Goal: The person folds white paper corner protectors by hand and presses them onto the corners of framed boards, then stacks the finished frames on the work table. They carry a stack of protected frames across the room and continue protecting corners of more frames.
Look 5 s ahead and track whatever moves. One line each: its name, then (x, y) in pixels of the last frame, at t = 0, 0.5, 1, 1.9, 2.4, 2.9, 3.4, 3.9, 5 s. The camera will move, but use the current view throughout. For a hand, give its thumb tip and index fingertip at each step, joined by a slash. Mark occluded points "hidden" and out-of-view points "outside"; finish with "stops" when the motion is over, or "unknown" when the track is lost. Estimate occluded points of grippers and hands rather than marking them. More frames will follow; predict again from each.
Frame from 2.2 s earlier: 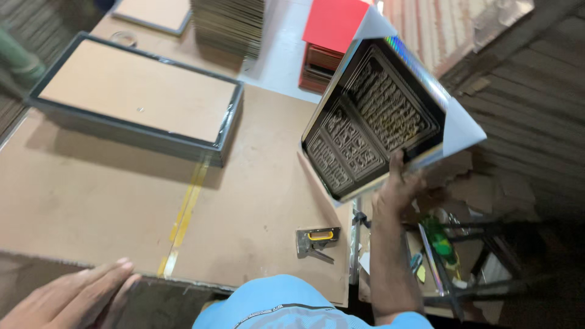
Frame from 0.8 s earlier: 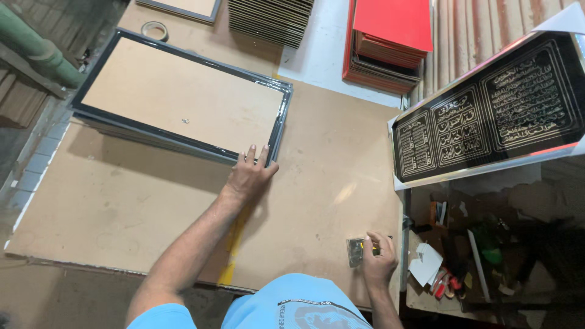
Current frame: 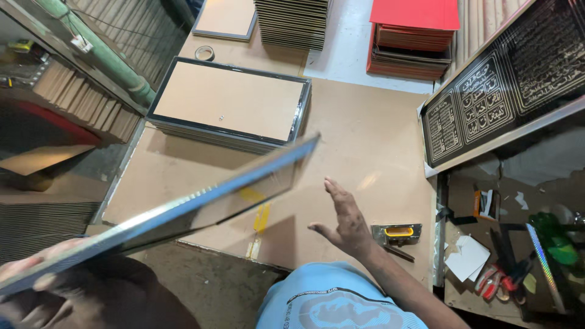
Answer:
black picture frame with tan backing: (174, 215) (302, 274) (335, 282) (405, 297) (412, 307) outside outside (262, 251) (270, 273)
metal staple gun with yellow grip: (396, 236) (396, 236) (396, 236) (396, 236) (396, 236) (396, 236) (396, 236) (399, 236) (369, 264)
white paper corner protector: hidden hidden (473, 265) (412, 214) (371, 229) (379, 276) (380, 320) (345, 248) (349, 260)
left hand: (37, 251)/(31, 247) (213, 273)/(174, 262) unknown
right hand: (315, 223)/(329, 188) (343, 249)/(342, 235) (451, 282)/(469, 272) (442, 240)/(449, 236) (376, 236)/(386, 226) (374, 263)/(365, 266) (340, 265)/(342, 274) (405, 262)/(408, 235) (366, 278)/(384, 269)

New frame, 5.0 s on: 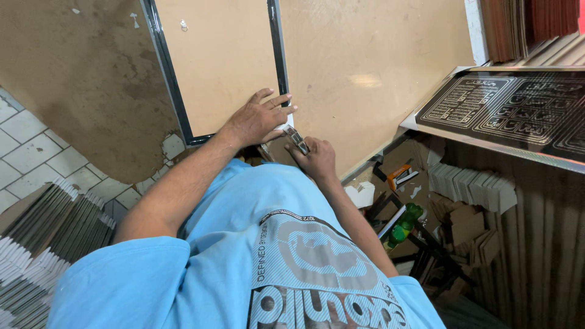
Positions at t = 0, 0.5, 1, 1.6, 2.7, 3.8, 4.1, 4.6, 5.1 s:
black picture frame with tan backing: (219, 55) (208, 7) outside outside outside outside outside outside (195, 4)
metal staple gun with yellow grip: (297, 141) (321, 149) (324, 146) (324, 146) (324, 146) (324, 146) (324, 146) (324, 146) (310, 152)
white paper corner protector: (287, 123) (287, 119) (309, 114) hidden hidden hidden hidden (350, 36) outside
white paper corner protector: hidden hidden hidden (351, 190) (360, 96) (351, 101) (343, 112) (355, 101) (304, 93)
left hand: (281, 134)/(282, 122) (226, 68)/(205, 40) (215, 19)/(208, 5) (344, 41)/(324, 34) (352, 87)/(393, 78) (350, 104)/(363, 88) (346, 110)/(353, 96) (331, 103)/(332, 102) (295, 103)/(293, 102)
right hand: (287, 148)/(305, 154) (304, 155)/(323, 149) (297, 127)/(311, 113) (341, 191)/(350, 195) (345, 110)/(351, 111) (351, 100)/(343, 96) (339, 94)/(340, 86) (309, 169)/(329, 148) (310, 158)/(321, 149)

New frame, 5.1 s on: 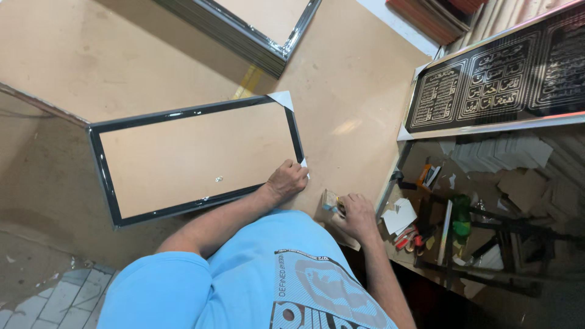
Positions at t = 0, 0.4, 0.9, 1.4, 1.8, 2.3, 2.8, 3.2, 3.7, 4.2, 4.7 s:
black picture frame with tan backing: (199, 157) (192, 159) (192, 158) (194, 157) (203, 151) (197, 161) (292, 169) (320, 161) (378, 127) (407, 145) (343, 149)
metal staple gun with yellow grip: (335, 208) (323, 201) (312, 189) (315, 187) (350, 197) (350, 197) (350, 197) (350, 197) (350, 197) (350, 197) hidden
white paper corner protector: (282, 99) (281, 99) (281, 99) (280, 96) (279, 95) (242, 115) hidden hidden hidden hidden hidden
white paper corner protector: (304, 167) (301, 173) (301, 174) (299, 172) (297, 169) (312, 170) (337, 170) (365, 180) hidden hidden hidden
white paper corner protector: hidden hidden hidden hidden hidden hidden (414, 219) (406, 224) (449, 146) (423, 121) (418, 166)
left hand: (302, 179)/(300, 179) (296, 186)/(295, 173) (296, 184)/(296, 172) (283, 179)/(283, 161) (128, 170)/(112, 159) (195, 269)/(192, 210) (252, 167)/(268, 147) (299, 133)/(323, 108) (406, 110)/(432, 83) (422, 129)/(466, 77) (391, 174)/(403, 149)
right hand: (337, 215)/(342, 203) (321, 206)/(329, 205) (307, 195)/(316, 196) (310, 192)/(320, 196) (300, 191)/(312, 174) (280, 170)/(276, 155) (379, 218)/(405, 211) (398, 228)/(399, 224) (442, 177)/(446, 172) (381, 137)/(396, 132) (393, 149)/(376, 153)

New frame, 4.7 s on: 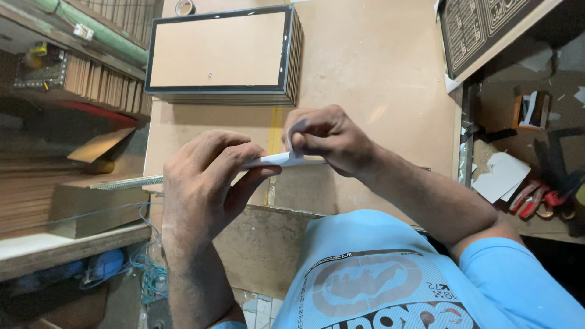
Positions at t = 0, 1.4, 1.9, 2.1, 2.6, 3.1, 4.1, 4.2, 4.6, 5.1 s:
black picture frame with tan backing: (219, 172) (288, 183) (285, 176) (297, 183) (303, 188) (294, 181) (283, 180) (276, 177) (262, 174) (263, 167)
metal staple gun with yellow grip: hidden (385, 184) (407, 180) (404, 183) (387, 186) (397, 182) (428, 158) stops
white paper corner protector: hidden hidden hidden hidden hidden hidden hidden (197, 177) (175, 176) (181, 167)
white paper corner protector: (285, 155) (360, 179) (358, 176) (369, 181) (369, 182) (367, 181) hidden hidden hidden hidden
white paper corner protector: hidden hidden hidden hidden hidden hidden (515, 165) (501, 176) (500, 173) (482, 161)
left hand: (276, 169)/(257, 152) (375, 188)/(373, 193) (370, 184)/(368, 188) (379, 193)/(367, 185) (377, 193)/(367, 185) (332, 187)/(317, 189) (300, 166)/(291, 164) (311, 161)/(302, 163) (361, 168)/(365, 155) (357, 160)/(361, 149)
right hand: (291, 144)/(289, 152) (404, 205)/(399, 173) (418, 184)/(426, 175) (408, 189)/(422, 178) (390, 193)/(408, 183) (398, 187)/(414, 176) (473, 186)/(497, 164) (483, 191)/(504, 177) (482, 192)/(496, 179) (496, 168)/(496, 171)

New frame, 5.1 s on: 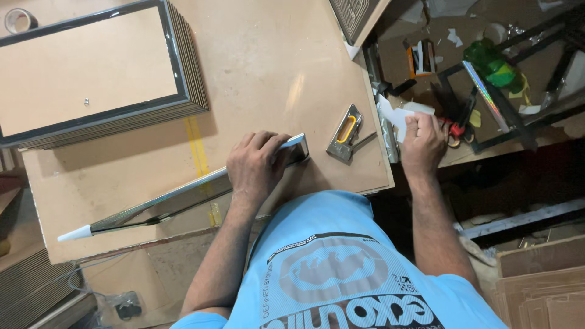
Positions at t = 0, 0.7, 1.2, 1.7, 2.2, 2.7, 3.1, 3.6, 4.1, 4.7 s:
black picture frame with tan backing: (187, 194) (204, 177) (200, 187) (146, 213) (167, 206) (158, 211) (159, 212) (145, 231) (167, 217) (161, 117)
metal staple gun with yellow grip: (346, 133) (346, 133) (346, 133) (346, 133) (344, 134) (329, 165) (301, 164) (314, 155) (331, 148) (331, 148)
white paper corner protector: (76, 234) (89, 219) (85, 232) (75, 252) (175, 281) (176, 278) (177, 278) (182, 275) (193, 273) (204, 211)
white paper corner protector: hidden hidden hidden hidden (139, 218) hidden hidden hidden (130, 226) (102, 186)
white paper corner protector: hidden hidden hidden hidden (219, 115) (216, 118) (217, 116) (202, 124) (195, 126) outside
white paper corner protector: (395, 115) (294, 134) (300, 146) (304, 149) (296, 151) (287, 158) (289, 158) (281, 157) (279, 157) (374, 93)
left hand: (287, 151)/(287, 140) (287, 142)/(271, 118) (295, 153)/(287, 145) (287, 161)/(287, 149) (297, 163)/(296, 166) (291, 172)/(284, 162) (292, 170)/(285, 160) (269, 168)/(257, 158) (162, 247)/(152, 248) (161, 205)/(172, 191)
right hand: (407, 119)/(408, 121) (308, 141)/(312, 131) (304, 143)/(306, 144) (309, 142)/(314, 127) (354, 150)/(339, 135) (331, 171)/(339, 163) (299, 172)/(313, 167) (312, 162)/(323, 153) (282, 166)/(289, 143) (374, 114)/(332, 75)

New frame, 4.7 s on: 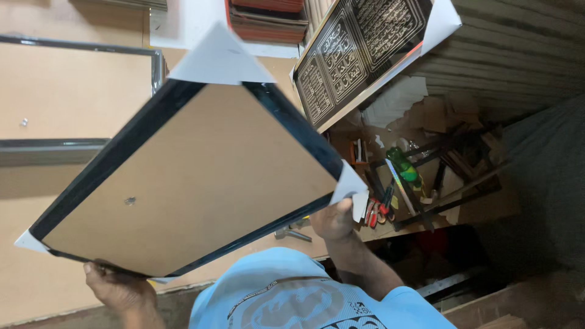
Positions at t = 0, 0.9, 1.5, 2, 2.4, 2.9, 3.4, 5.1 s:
black picture frame with tan backing: (192, 178) (259, 156) (363, 32) (365, 38) (355, 43) (340, 64) stops
black picture frame with tan backing: (59, 91) (59, 91) (59, 91) (59, 91) (59, 91) (59, 91) outside hidden
white paper corner protector: (163, 280) (252, 139) (297, 69) (295, 68) (291, 67) (278, 70) (278, 70) hidden
white paper corner protector: (27, 240) (123, 139) (305, 133) (304, 134) (294, 132) stops
white paper corner protector: (219, 58) (294, 155) (405, 18) (418, 20) (407, 23) (398, 43) hidden hidden
left hand: (84, 271)/(102, 252) (203, 184)/(168, 167) (211, 252)/(191, 219) (213, 252)/(192, 218) (215, 251)/(195, 216) (150, 166)/(150, 143) (148, 144)/(148, 141) unknown
right hand: (357, 201)/(321, 165) (328, 176)/(334, 169) (346, 76)/(346, 79) (331, 97)/(369, 98) (323, 89)/(342, 95) (289, 186)/(303, 170) (321, 205)/(325, 200) (360, 208)/(357, 204)

